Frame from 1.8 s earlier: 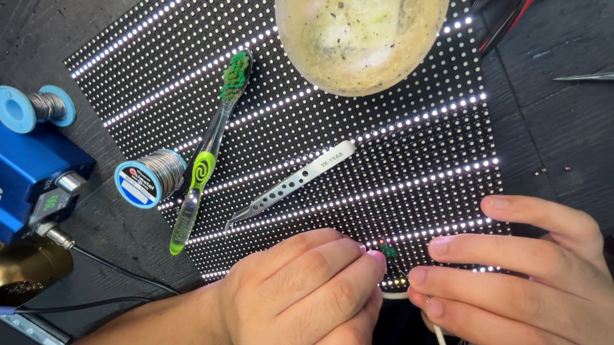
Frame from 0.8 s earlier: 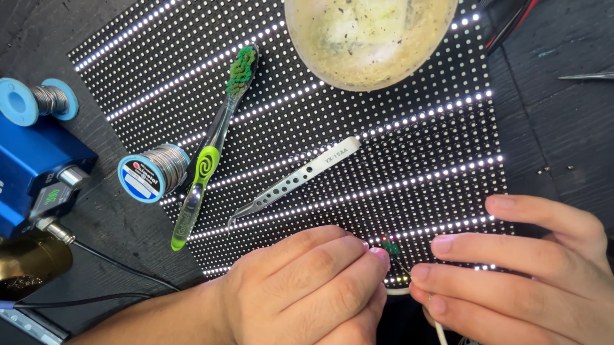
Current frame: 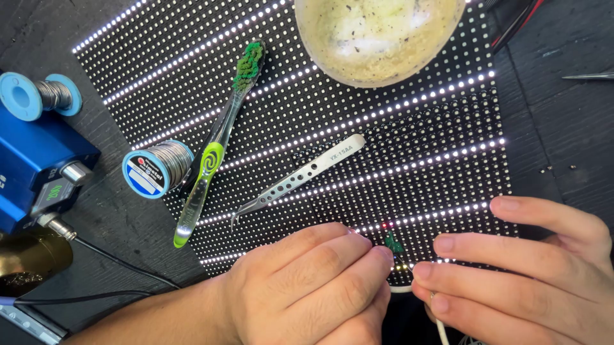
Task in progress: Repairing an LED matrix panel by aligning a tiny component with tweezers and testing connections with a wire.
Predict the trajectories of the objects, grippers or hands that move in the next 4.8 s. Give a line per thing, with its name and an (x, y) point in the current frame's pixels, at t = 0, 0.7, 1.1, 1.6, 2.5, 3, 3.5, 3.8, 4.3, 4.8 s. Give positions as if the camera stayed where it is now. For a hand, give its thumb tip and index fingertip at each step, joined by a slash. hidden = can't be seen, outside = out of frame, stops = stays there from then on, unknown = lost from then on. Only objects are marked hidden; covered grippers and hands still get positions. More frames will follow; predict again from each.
left hand: (391, 287)/(373, 293) (394, 289)/(375, 293) (396, 286)/(378, 294) (395, 284)/(378, 292) (396, 286)/(383, 289) (396, 286)/(383, 288) (396, 285)/(384, 287) (398, 289)/(387, 287) (396, 290)/(389, 285) (396, 293)/(385, 288)

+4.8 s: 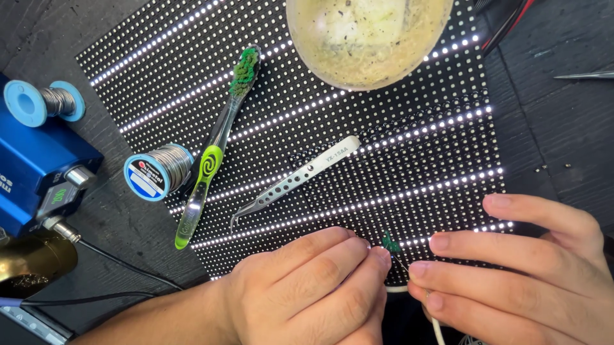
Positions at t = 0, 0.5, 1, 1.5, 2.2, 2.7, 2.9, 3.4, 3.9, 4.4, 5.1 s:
white test wire with probe tips: (436, 326) (434, 328) (436, 331) (439, 329) (439, 330) (440, 329) (441, 329) (438, 330) (434, 330) (421, 330) (418, 333)
left hand: (383, 291)/(375, 287) (383, 299)/(374, 287) (382, 300)/(370, 295) (386, 295)/(373, 293) (383, 295)/(375, 290) (386, 301)/(381, 277) (383, 298)/(379, 282) (383, 301)/(378, 278) (380, 303)/(375, 277) (368, 316)/(365, 281) (365, 324)/(362, 284)
right hand: (421, 290)/(418, 295) (426, 296)/(418, 296) (425, 299)/(419, 298) (428, 293)/(422, 296) (425, 294)/(424, 297) (428, 297)/(423, 298) (426, 296)/(424, 297) (428, 298)/(422, 298) (427, 303)/(421, 297) (433, 311)/(415, 299) (431, 316)/(412, 299)

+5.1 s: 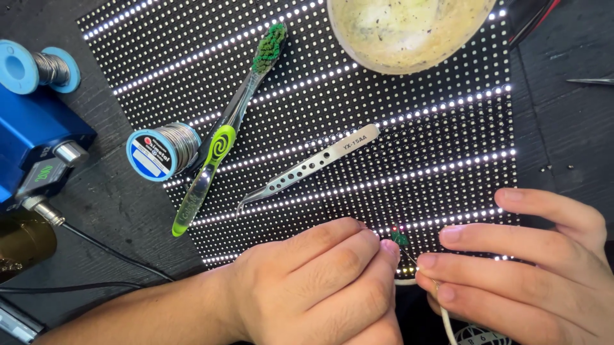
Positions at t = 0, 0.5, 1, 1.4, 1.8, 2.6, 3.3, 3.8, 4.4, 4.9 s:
white test wire with probe tips: (446, 318) (455, 318) (459, 318) (460, 319) (457, 317) (459, 319) (465, 318) stops
left hand: (399, 306)/(388, 270) (405, 304)/(392, 270) (406, 299)/(393, 273) (408, 294)/(394, 268) (407, 301)/(393, 271) (405, 295)/(389, 285) (411, 292)/(397, 269) (410, 283)/(399, 268) (413, 290)/(398, 274) (415, 291)/(399, 280)
right hand: (453, 304)/(434, 286) (455, 298)/(440, 287) (452, 298)/(443, 286) (454, 297)/(444, 287) (452, 297)/(441, 286) (454, 296)/(442, 286) (448, 290)/(448, 286) (450, 275)/(450, 283) (448, 280)/(450, 287) (456, 290)/(450, 287)

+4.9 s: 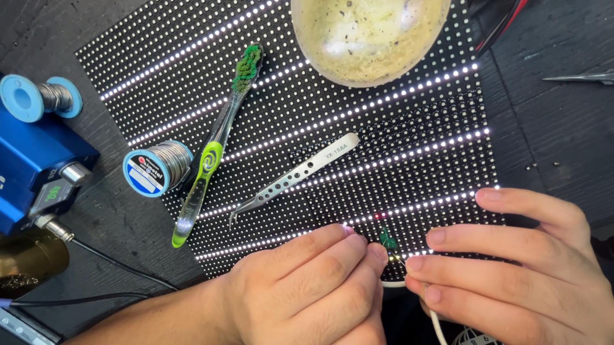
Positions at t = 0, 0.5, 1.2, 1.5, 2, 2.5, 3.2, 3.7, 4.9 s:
white test wire with probe tips: (436, 321) (431, 322) (421, 323) (400, 323) (385, 327) (389, 325) (391, 325) (390, 326) (397, 325)
left hand: (380, 295)/(372, 285) (374, 301)/(364, 291) (362, 308)/(358, 289) (341, 316)/(333, 303) (327, 320)/(317, 317) (330, 314)/(320, 313) (333, 316)/(322, 314) stops
right hand: (428, 293)/(422, 289) (425, 297)/(415, 288) (407, 291)/(411, 290) (390, 286)/(410, 295) (386, 291)/(396, 291) (391, 289)/(398, 289) (392, 288)/(397, 289) (393, 289)/(397, 289) (398, 284)/(404, 286)

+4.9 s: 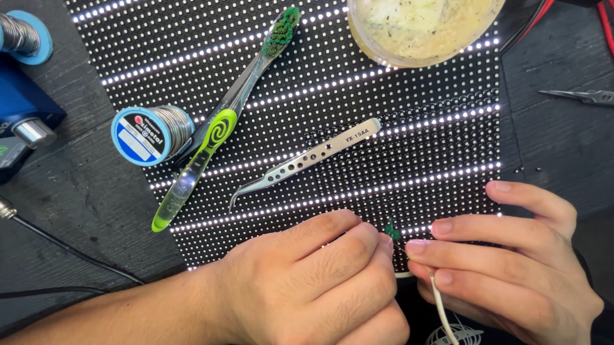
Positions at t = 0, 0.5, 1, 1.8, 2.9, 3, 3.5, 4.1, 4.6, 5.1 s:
white test wire with probe tips: (440, 306) (439, 307) (439, 307) (456, 310) (545, 292) (545, 290) (544, 285) (533, 281) (502, 280) (500, 283)
left hand: (400, 294)/(365, 295) (404, 296)/(369, 295) (401, 295)/(367, 294) (410, 294)/(374, 299) (435, 254)/(407, 259) (435, 250)/(413, 259) (435, 236)/(435, 230) (433, 244)/(417, 253) (424, 242)/(396, 257) (424, 246)/(394, 264)
right hand: (420, 271)/(435, 270) (419, 274)/(430, 273) (416, 271)/(432, 272) (426, 279)/(447, 270) (490, 276)/(501, 276) (488, 277)/(496, 269) (491, 272)/(509, 289) (485, 269)/(493, 272) (465, 272)/(485, 272) (463, 274)/(471, 269)

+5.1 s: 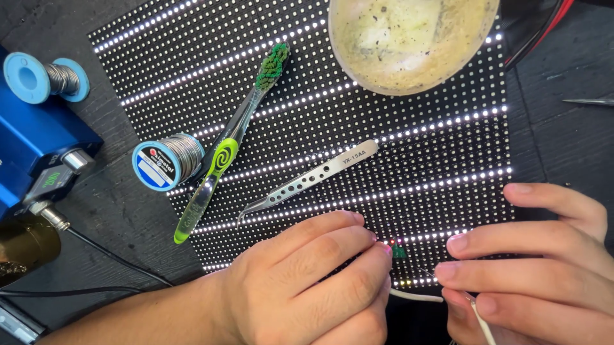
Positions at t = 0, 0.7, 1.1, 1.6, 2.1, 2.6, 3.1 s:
white test wire with probe tips: (483, 322) (459, 330) (439, 329) (430, 331) (428, 330) (424, 334) (426, 334)
left hand: (388, 283)/(366, 296) (380, 292)/(355, 300) (369, 299)/(354, 303) (360, 306)/(344, 307) (355, 310)/(344, 308) stops
right hand: (457, 302)/(461, 299) (430, 293)/(437, 305) (420, 297)/(427, 289) (417, 289)/(428, 287) (418, 278)/(428, 280) (411, 296)/(422, 287) (414, 286)/(429, 282)

